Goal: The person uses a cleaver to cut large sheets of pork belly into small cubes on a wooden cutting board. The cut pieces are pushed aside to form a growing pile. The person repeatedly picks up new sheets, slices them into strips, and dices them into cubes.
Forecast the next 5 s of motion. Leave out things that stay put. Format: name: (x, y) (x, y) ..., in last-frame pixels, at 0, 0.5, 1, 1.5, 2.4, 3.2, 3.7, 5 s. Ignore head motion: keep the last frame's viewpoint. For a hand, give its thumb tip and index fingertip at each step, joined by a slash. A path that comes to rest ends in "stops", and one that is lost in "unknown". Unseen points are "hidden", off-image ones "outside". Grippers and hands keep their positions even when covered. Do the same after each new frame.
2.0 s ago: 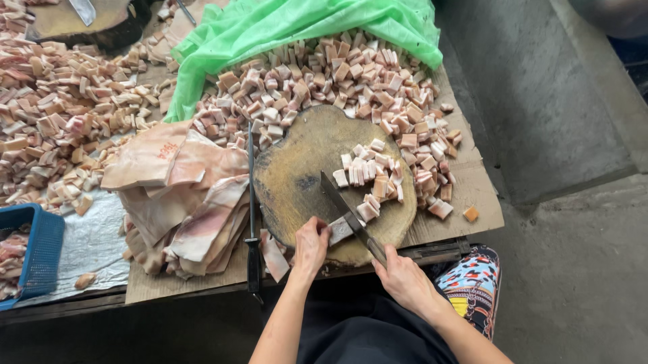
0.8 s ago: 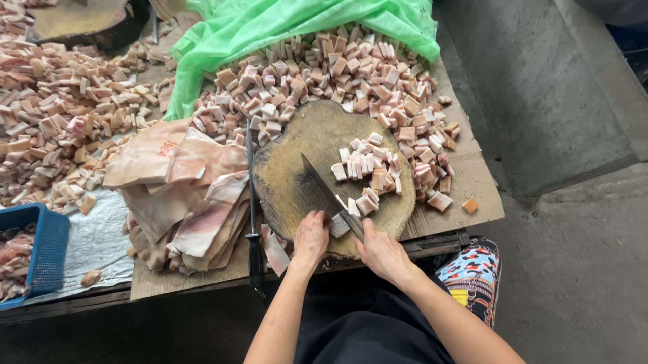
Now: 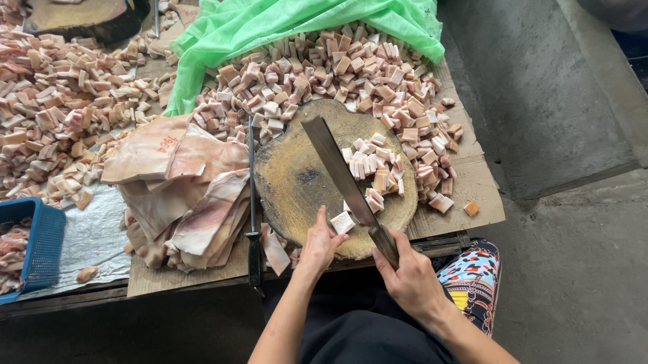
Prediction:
cleaver: (346, 182) (338, 198) (421, 186) (387, 166) (393, 144) (401, 184) (386, 190) (365, 207)
bunch of pork cubes: (375, 168) (375, 168) (371, 172) (355, 138) hidden hidden hidden hidden
stamped pork belly sheet: (148, 151) (148, 151) (148, 151) (148, 151) (148, 151) (149, 145) (137, 145) (340, 202)
left hand: (344, 240)/(319, 209) (343, 241)/(336, 226) (382, 227)/(350, 197) (369, 171)/(358, 142) (364, 142)/(367, 131) (232, 148)/(206, 128) (136, 156)/(140, 159) (305, 195)/(302, 188)
right hand: (378, 254)/(385, 238) (359, 245)/(370, 236) (426, 233)/(433, 229) (394, 213)/(406, 208) (394, 191)/(401, 189) (407, 231)/(417, 226) (400, 238)/(411, 234) (392, 251)/(402, 239)

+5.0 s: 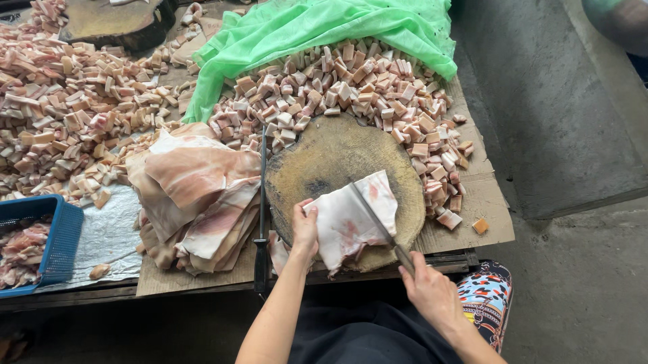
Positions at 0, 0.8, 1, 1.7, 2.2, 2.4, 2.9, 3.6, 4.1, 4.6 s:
cleaver: (377, 222) (334, 203) (361, 134) (326, 180) (356, 230) (354, 216) (341, 229) (373, 153) (351, 182) (407, 151)
stamped pork belly sheet: (352, 217) (351, 216) (344, 222) (366, 209) (365, 206) (368, 206) (364, 209) (363, 209) (378, 200) (371, 208)
pork strip: hidden hidden hidden (322, 241) (318, 240) (318, 245) (316, 254) (292, 214) stops
left hand: (317, 206)/(314, 199) (316, 214)/(305, 199) (303, 211)/(290, 198) (333, 226)/(327, 212) (320, 221)/(317, 213) (318, 224)/(316, 215) (320, 228)/(316, 223) (308, 203)/(301, 188) (349, 217)/(344, 204) (340, 219)/(339, 211)
right hand: (402, 267)/(413, 256) (356, 249)/(364, 245) (377, 234)/(387, 224) (343, 223)/(355, 220) (378, 280)/(386, 264) (383, 274)/(390, 257) (368, 280)/(379, 267) (374, 231)/(388, 223) (367, 226)/(380, 225) (401, 252)/(412, 240)

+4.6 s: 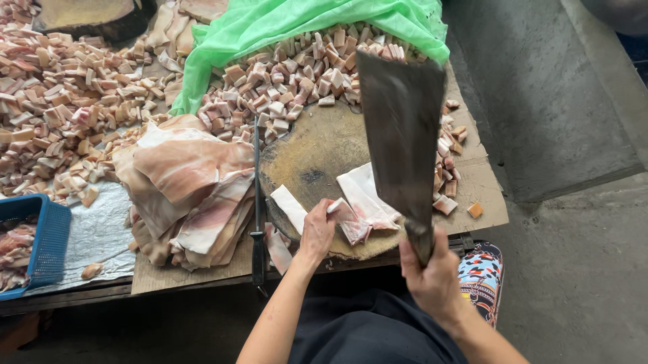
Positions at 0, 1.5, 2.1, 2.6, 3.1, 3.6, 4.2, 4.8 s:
cleaver: (403, 142) (356, 175) (373, 164) (371, 214) (375, 199) (383, 175) (366, 171) (380, 208)
stamped pork belly sheet: (368, 200) (374, 191) (378, 191) (385, 195) (386, 187) (386, 187) (378, 205) (382, 197)
pork strip: (348, 221) (289, 207) (289, 207) (289, 207) hidden hidden hidden hidden
pork strip: hidden hidden (368, 196) (387, 225) (309, 207) (315, 183) stops
left hand: (336, 212)/(334, 205) (350, 189)/(339, 181) (348, 193)/(348, 187) (358, 216)/(359, 209) (279, 188)/(269, 173) (312, 182)/(299, 165) (351, 205)/(353, 195) (354, 204)/(353, 200)
right hand: (399, 244)/(409, 231) (373, 217)/(386, 213) (391, 212)/(400, 208) (392, 254)/(403, 244) (395, 247)/(403, 240) (397, 211)/(407, 208) (382, 214)/(391, 215) (399, 259)/(408, 250)

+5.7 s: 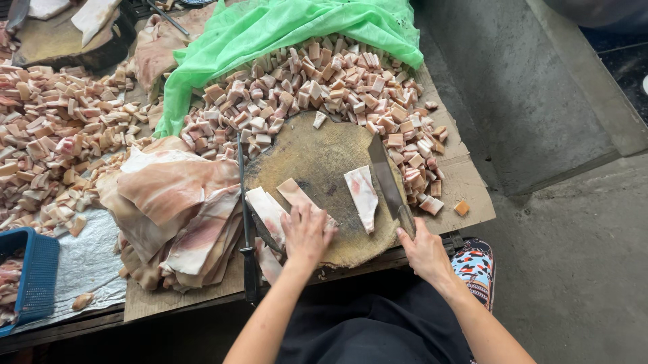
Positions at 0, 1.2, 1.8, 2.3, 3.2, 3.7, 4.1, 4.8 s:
cleaver: (387, 182) (358, 160) (342, 185) (358, 173) (369, 198) (397, 198) (399, 199) (369, 196)
stamped pork belly sheet: (361, 197) (352, 219) (353, 225) hidden hidden hidden hidden hidden
pork strip: hidden hidden hidden (347, 221) (310, 230) (301, 220) stops
left hand: (330, 227)/(319, 208) (332, 199)/(327, 196) (342, 210)/(332, 204) (333, 207)/(333, 198) (295, 215)/(292, 205) (364, 187)/(352, 178) (354, 206)/(351, 201) (341, 213)/(341, 209)
right hand: (397, 231)/(406, 225) (385, 226)/(394, 214) (364, 232)/(375, 223) (380, 218)/(388, 208) (390, 251)/(395, 244) (410, 249)/(422, 244) (413, 250)/(423, 242) (389, 235)/(400, 230)

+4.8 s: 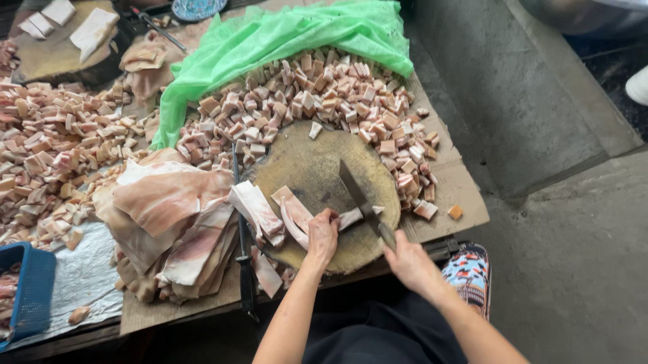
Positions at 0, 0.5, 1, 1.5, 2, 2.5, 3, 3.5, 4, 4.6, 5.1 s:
cleaver: (362, 200) (354, 164) (382, 181) (380, 189) (387, 193) (391, 188) (387, 190) (358, 189) (369, 208) (372, 167) (362, 192)
pork strip: (293, 229) (293, 229) (293, 229) (293, 229) (293, 229) (299, 234) (349, 215) (344, 215) (346, 221) (349, 220) (344, 226)
left hand: (336, 217)/(336, 214) (338, 218)/(336, 214) (340, 213)/(338, 210) (364, 217)/(361, 200) (246, 148)/(213, 120) (296, 202)/(286, 193) (334, 218)/(329, 209) (326, 221)/(322, 215) (327, 225)/(325, 219) (335, 228)/(332, 221) (334, 229)/(330, 225)
right hand: (383, 239)/(394, 234) (377, 237)/(385, 226) (397, 239)/(403, 237) (399, 235)/(410, 226) (403, 237)/(416, 232) (403, 235)/(415, 227) (402, 231)/(411, 225) (376, 227)/(387, 214) (395, 256)/(406, 244) (397, 237)/(406, 223) (388, 239)/(394, 229)

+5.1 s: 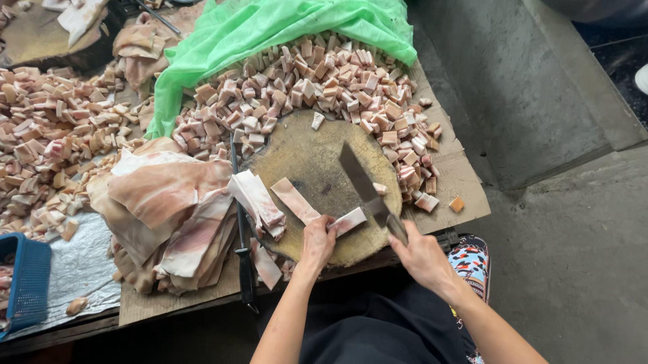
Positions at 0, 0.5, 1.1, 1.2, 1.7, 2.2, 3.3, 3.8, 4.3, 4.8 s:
cleaver: (366, 187) (357, 198) (351, 201) (354, 198) (360, 232) (356, 180) (365, 179) (351, 169) (351, 201) (355, 154)
pork strip: (296, 201) (296, 201) (296, 201) (296, 201) (310, 208) (326, 192) (331, 239) (330, 235) (320, 243) (331, 231)
left hand: (336, 224)/(332, 220) (340, 224)/(336, 221) (343, 221)/(340, 217) (342, 219)/(339, 214) (296, 188)/(282, 180) (316, 197)/(314, 185) (309, 236)/(309, 213) (313, 238)/(306, 231) (305, 242)/(301, 237) (321, 232)/(315, 225)
right hand: (391, 235)/(397, 225) (380, 241)/(389, 232) (375, 244)/(384, 231) (382, 242)/(388, 232) (394, 270)/(398, 253) (378, 220)/(385, 207) (384, 227)/(396, 216) (381, 228)/(388, 214) (378, 246)/(386, 231) (378, 234)/(388, 222)

